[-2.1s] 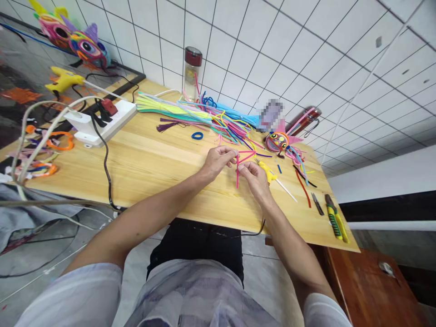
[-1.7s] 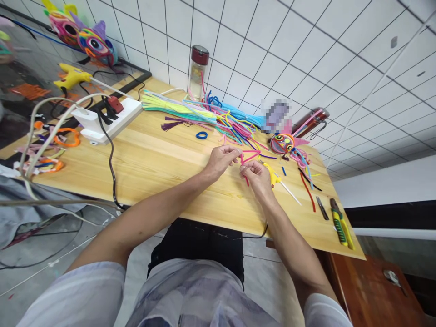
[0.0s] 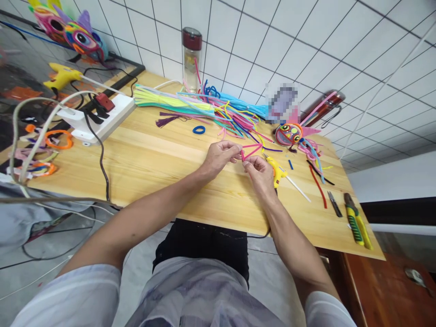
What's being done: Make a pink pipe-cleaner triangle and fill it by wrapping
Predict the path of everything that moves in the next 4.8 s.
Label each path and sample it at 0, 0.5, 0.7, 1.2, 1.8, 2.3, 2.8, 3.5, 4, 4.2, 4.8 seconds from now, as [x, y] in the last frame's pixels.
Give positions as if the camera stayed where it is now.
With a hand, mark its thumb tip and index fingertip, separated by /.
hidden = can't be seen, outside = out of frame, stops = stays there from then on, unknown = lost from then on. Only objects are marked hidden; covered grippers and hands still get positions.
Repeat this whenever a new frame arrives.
left hand: [244, 147]/[239, 151] [247, 148]/[240, 152] [247, 148]/[240, 153] [248, 149]/[240, 153] [245, 144]/[240, 152] [245, 151]/[237, 157] [244, 152]/[237, 157] [249, 149]/[239, 159] [254, 159]/[242, 163] [254, 158]/[243, 161] [251, 151]/[241, 158]

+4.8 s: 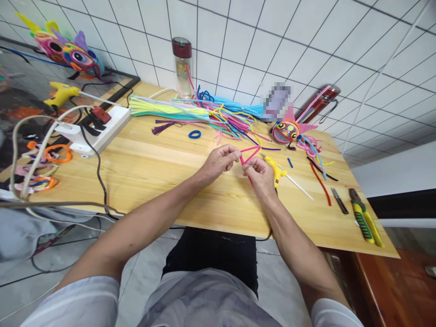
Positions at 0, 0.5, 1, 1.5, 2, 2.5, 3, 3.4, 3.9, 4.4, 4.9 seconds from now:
left hand: [245, 152]/[237, 159] [246, 157]/[237, 163] [248, 162]/[240, 165] [247, 160]/[238, 164] [247, 158]/[238, 164] [247, 160]/[238, 165] [249, 163]/[239, 164] [251, 164]/[240, 165] [251, 164]/[241, 166] [248, 153]/[237, 162] [249, 158]/[239, 164]

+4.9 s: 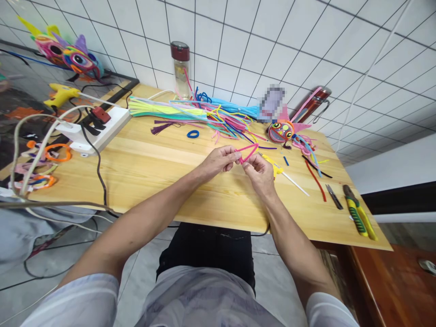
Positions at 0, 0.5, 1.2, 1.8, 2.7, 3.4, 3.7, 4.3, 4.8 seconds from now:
left hand: [245, 154]/[237, 161] [247, 155]/[236, 162] [239, 163]/[244, 157] [237, 159]/[243, 157] [236, 159]/[241, 159] [234, 156]/[237, 158] [239, 156]/[238, 157] stops

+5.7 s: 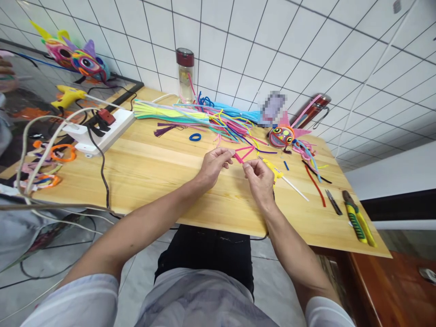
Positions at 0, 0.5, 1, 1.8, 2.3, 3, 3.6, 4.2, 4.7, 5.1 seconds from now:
left hand: [237, 151]/[233, 156] [237, 153]/[233, 158] [238, 152]/[235, 156] [241, 153]/[236, 158] [247, 161]/[238, 161] [244, 157]/[237, 160] [245, 160]/[239, 165] stops

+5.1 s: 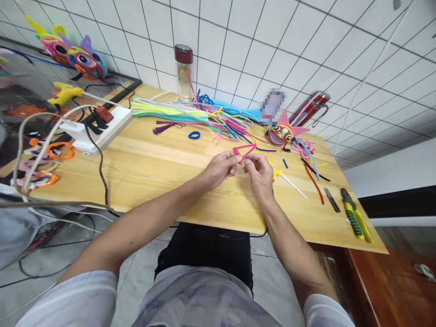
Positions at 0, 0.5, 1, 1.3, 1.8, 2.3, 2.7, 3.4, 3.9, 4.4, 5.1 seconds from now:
left hand: [247, 155]/[239, 162] [247, 156]/[240, 161] [249, 158]/[241, 164] [247, 156]/[242, 161] [239, 165]/[240, 155] [238, 159]/[240, 159] [237, 159]/[239, 159] [237, 158]/[239, 160] [244, 161]/[242, 157] [244, 158]/[241, 160] [243, 154]/[236, 155]
right hand: [244, 159]/[245, 158] [244, 159]/[245, 160] [243, 160]/[245, 161] [245, 159]/[248, 161] [245, 158]/[247, 160] [242, 161]/[244, 162] [240, 163]/[244, 164] [239, 163]/[241, 170] [241, 159]/[243, 167] [240, 159]/[243, 167] [247, 157]/[248, 163]

